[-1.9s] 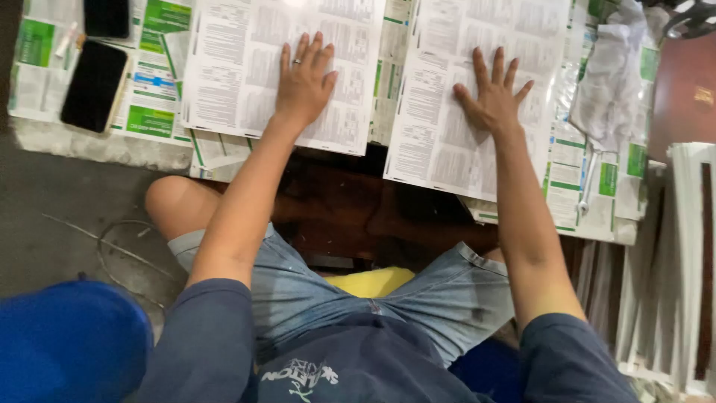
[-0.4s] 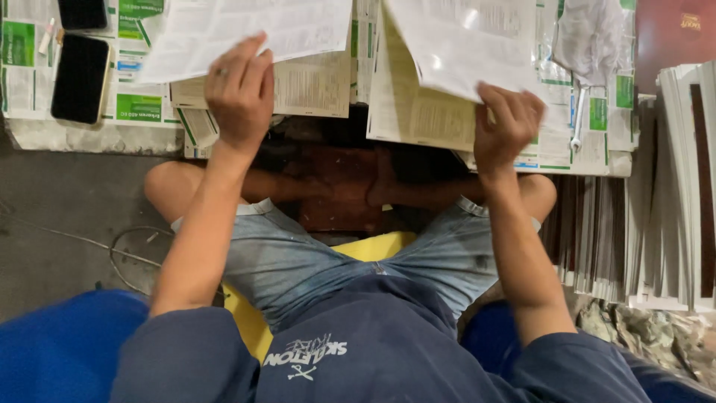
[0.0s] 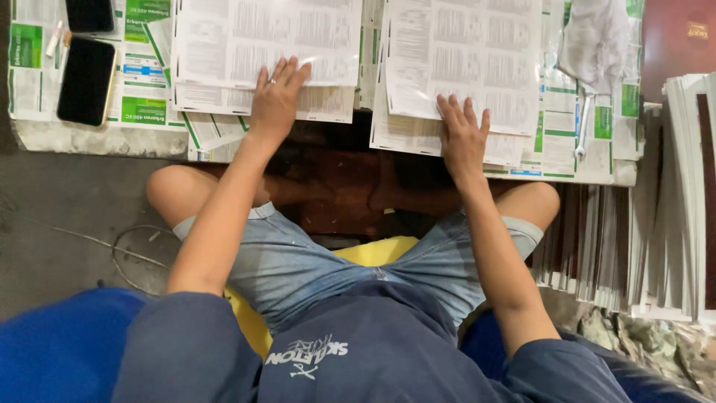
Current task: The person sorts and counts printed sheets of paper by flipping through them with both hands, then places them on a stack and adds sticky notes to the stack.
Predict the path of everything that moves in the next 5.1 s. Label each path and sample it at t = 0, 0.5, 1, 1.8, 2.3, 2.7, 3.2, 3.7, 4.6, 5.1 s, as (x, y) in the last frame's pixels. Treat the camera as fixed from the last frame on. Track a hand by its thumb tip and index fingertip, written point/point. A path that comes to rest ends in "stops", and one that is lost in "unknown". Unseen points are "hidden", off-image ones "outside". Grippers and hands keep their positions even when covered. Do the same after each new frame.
printed paper sheet: (268, 36) outside hidden hidden hidden hidden hidden hidden hidden hidden
printed paper sheet: (229, 101) (229, 101) (229, 101) (229, 101) (261, 39) (263, 44) (274, 29) (248, 27) hidden hidden
printed paper sheet: hidden hidden hidden hidden hidden hidden hidden (302, 94) (302, 94) (271, 38)
printed paper sheet: (463, 58) (459, 43) (455, 38) (452, 14) hidden hidden hidden hidden hidden hidden
printed paper sheet: (420, 134) (420, 134) (420, 134) (420, 134) (453, 66) (458, 68) (499, 57) (459, 59) (454, 40) (460, 7)
left hand: (287, 89)/(305, 67) (286, 19)/(305, 0) unknown
right hand: (445, 124)/(442, 100) (421, 137)/(436, 102) (423, 120)/(438, 83) (426, 28)/outside (428, 160)/(427, 127) (450, 137)/(446, 132) (490, 102)/(488, 94) (444, 131)/(441, 113) (428, 114)/(446, 77) (432, 34)/outside

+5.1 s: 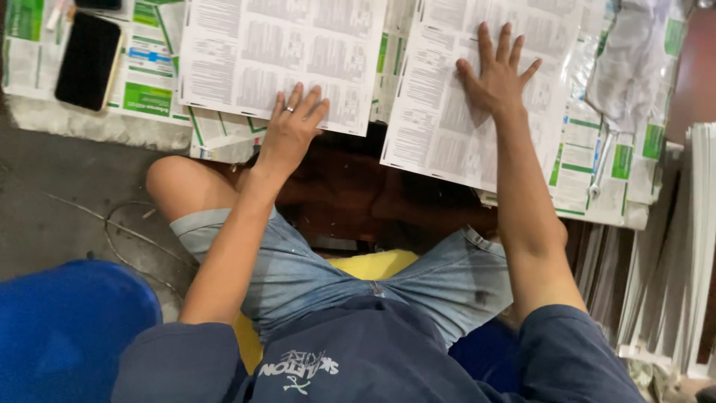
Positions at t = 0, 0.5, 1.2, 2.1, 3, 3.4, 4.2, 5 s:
printed paper sheet: (280, 54) (273, 56) (264, 81) (273, 8) hidden hidden hidden hidden
printed paper sheet: hidden hidden hidden (236, 81) (236, 81) (283, 44) (254, 46) (200, 66)
printed paper sheet: (459, 134) (459, 134) (486, 151) (490, 114) (499, 32) (495, 11) hidden hidden
printed paper sheet: hidden hidden hidden (457, 133) (457, 133) (457, 133) (465, 130) (506, 176)
left hand: (317, 132)/(325, 102) (298, 121)/(299, 119) (291, 134)/(290, 127) (294, 48)/(315, 31) (330, 126)/(319, 89) (294, 124)/(312, 109) (273, 119)/(278, 113) (258, 101)/(257, 92)
right hand: (457, 62)/(484, 25) (428, 175)/(458, 115) (463, 193)/(467, 188) (444, 177)/(464, 145) (457, 95)/(486, 57) (458, 51)/(488, 18) (445, 161)/(444, 161) (528, 144)/(526, 141)

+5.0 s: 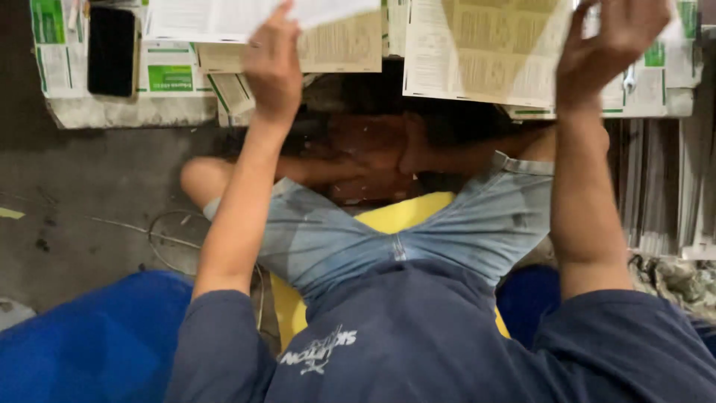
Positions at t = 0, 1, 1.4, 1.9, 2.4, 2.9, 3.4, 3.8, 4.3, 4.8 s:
printed paper sheet: (241, 16) outside outside hidden hidden hidden hidden hidden hidden hidden
printed paper sheet: (319, 47) (319, 47) (319, 47) (319, 47) (319, 47) (276, 18) (273, 3) outside outside outside
printed paper sheet: (559, 28) outside outside outside outside hidden hidden hidden hidden hidden
printed paper sheet: (475, 56) (475, 56) (475, 56) (475, 56) (475, 56) (511, 3) outside outside outside outside
left hand: (300, 30)/(298, 18) outside outside (360, 22)/outside (373, 44)/outside (331, 62)/(342, 46) (330, 43)/(325, 30) (329, 51)/(332, 42) outside outside
right hand: (572, 6)/(570, 3) (489, 56)/(489, 32) (475, 63)/(486, 28) outside outside (493, 89)/(482, 73) (493, 62)/(494, 59) (490, 62)/(489, 45) (460, 71)/(481, 28) (457, 59)/(474, 15)

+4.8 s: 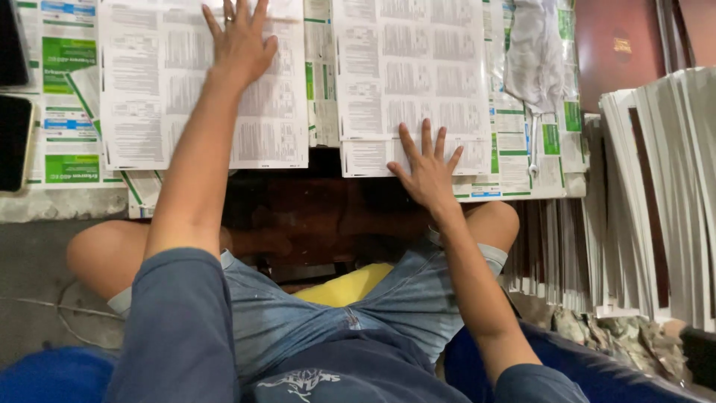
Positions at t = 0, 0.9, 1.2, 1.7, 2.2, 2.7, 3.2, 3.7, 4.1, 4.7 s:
printed paper sheet: (190, 90) (205, 94) (198, 85) (179, 120) (122, 154) (180, 83) (187, 23) hidden hidden hidden
printed paper sheet: hidden hidden hidden hidden hidden (173, 146) (173, 146) (173, 146) (173, 146) (193, 115)
printed paper sheet: (412, 67) (419, 36) hidden hidden hidden hidden hidden hidden hidden hidden
printed paper sheet: (375, 158) (375, 158) (375, 158) (405, 113) (437, 116) (414, 94) (412, 82) (411, 70) (415, 43) hidden
left hand: (276, 44)/(268, 3) (279, 182)/(280, 159) (263, 173)/(263, 170) (245, 165)/(239, 161) (232, 167)/(233, 171) (254, 122)/(247, 114) (261, 53)/(252, 55) (279, 71)/(252, 39) (283, 89)/(264, 65) (256, 195)/(261, 185)
right hand: (389, 164)/(403, 126) (388, 73)/(409, 30) (373, 143)/(394, 91) (399, 193)/(387, 178) (429, 177)/(421, 173) (394, 189)/(395, 174) (381, 196)/(391, 163) (385, 163)/(396, 124) (383, 107)/(395, 67) (374, 200)/(385, 136)

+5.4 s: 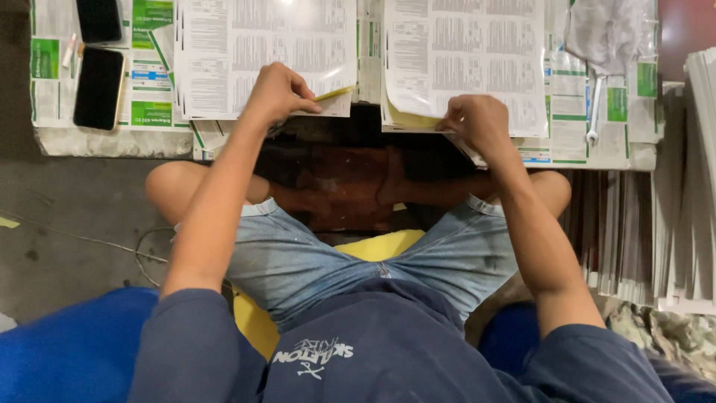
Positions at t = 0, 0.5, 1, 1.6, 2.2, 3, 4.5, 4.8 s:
printed paper sheet: (266, 54) (242, 38) (274, 1) outside hidden hidden hidden hidden
printed paper sheet: hidden hidden (254, 75) (254, 75) (287, 42) (278, 52) outside hidden
printed paper sheet: (464, 62) (492, 49) (480, 8) outside outside hidden hidden hidden
printed paper sheet: hidden hidden hidden hidden (452, 82) (469, 55) (463, 39) (466, 32)
left hand: (315, 109)/(308, 101) (300, 71)/(302, 64) (317, 33)/(330, 21) outside (337, 117)/(338, 84) (326, 104)/(322, 96) outside (342, 19)/outside
right hand: (440, 122)/(452, 118) (462, 99)/(457, 92) (444, 120)/(441, 92) (427, 125)/(443, 87) (423, 15)/outside (440, 131)/(433, 98) (453, 119)/(450, 111) (444, 116)/(443, 91)

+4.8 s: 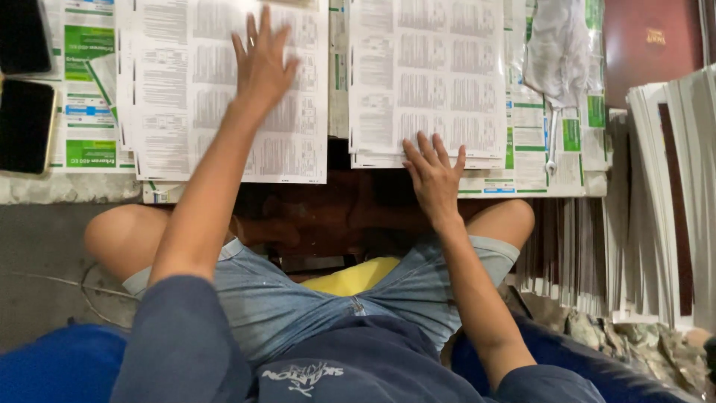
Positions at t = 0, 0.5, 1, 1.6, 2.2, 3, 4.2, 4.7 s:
printed paper sheet: (224, 90) (224, 90) (213, 75) (211, 100) (182, 122) (214, 32) hidden hidden
printed paper sheet: hidden hidden hidden hidden hidden (193, 105) (229, 77) (221, 79)
printed paper sheet: (427, 76) (428, 31) (426, 3) hidden hidden hidden hidden hidden
printed paper sheet: hidden (363, 100) (363, 100) (416, 134) (420, 192) (424, 92) (414, 44) hidden
left hand: (298, 64)/(286, 30) (288, 186)/(282, 141) (281, 165)/(281, 154) (251, 151)/(257, 140) (224, 140)/(225, 126) (263, 57)/(269, 48) (264, 147)/(269, 123) (256, 136)/(255, 132)
right hand: (408, 163)/(406, 139) (399, 91)/(412, 53) (388, 46)/(405, 3) (405, 165)/(392, 145) (430, 144)/(430, 138) (389, 169)/(394, 142) (399, 47)/(414, 10) (406, 173)/(415, 129)

